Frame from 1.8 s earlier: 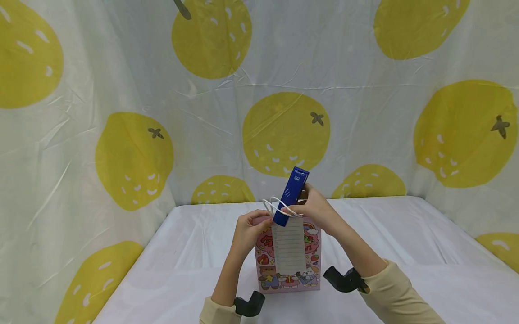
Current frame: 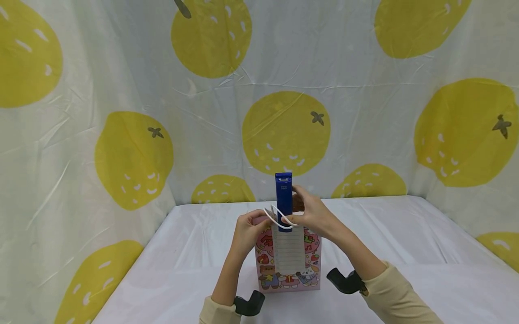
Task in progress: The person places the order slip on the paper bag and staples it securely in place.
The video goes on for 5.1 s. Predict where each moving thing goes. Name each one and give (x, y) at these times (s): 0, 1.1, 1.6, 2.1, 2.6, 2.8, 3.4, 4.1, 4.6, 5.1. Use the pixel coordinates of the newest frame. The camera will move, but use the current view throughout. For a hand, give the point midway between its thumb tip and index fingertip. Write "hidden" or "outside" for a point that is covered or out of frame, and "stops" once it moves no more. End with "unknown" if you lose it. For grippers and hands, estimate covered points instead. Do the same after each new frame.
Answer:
left hand: (279, 219) (280, 220) (281, 219) (283, 219) (289, 224) (289, 227) (292, 221) stops
right hand: (289, 203) (290, 204) (290, 203) (291, 203) (290, 203) (290, 203) (292, 202) (292, 212) (293, 223) (295, 223)

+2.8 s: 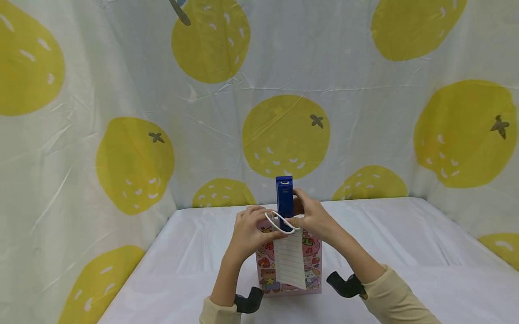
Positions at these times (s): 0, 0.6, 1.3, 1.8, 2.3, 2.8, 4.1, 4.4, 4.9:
blue stapler: (285, 203) (286, 202) (286, 201) (286, 204) (286, 203) (289, 204) (287, 205) (288, 201) (295, 196)
left hand: (288, 229) (291, 224) (293, 223) (293, 224) (293, 223) (295, 224) (290, 221) (290, 220) (286, 218)
right hand: (290, 205) (291, 205) (291, 214) (292, 225) (294, 225) (293, 224) (293, 223) (292, 220) (297, 210)

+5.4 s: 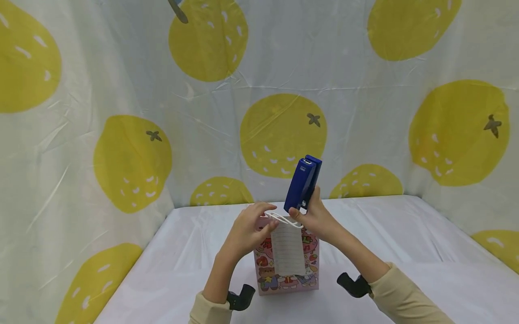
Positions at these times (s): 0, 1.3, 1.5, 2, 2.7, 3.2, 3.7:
blue stapler: (302, 184) (327, 183) (329, 183) (334, 188) (344, 200) (350, 210) (347, 220)
left hand: (282, 217) (271, 219) (269, 219) (269, 217) (267, 215) (262, 215) (260, 219)
right hand: (303, 194) (325, 187) (325, 186) (334, 188) (341, 197) (354, 203) (356, 215)

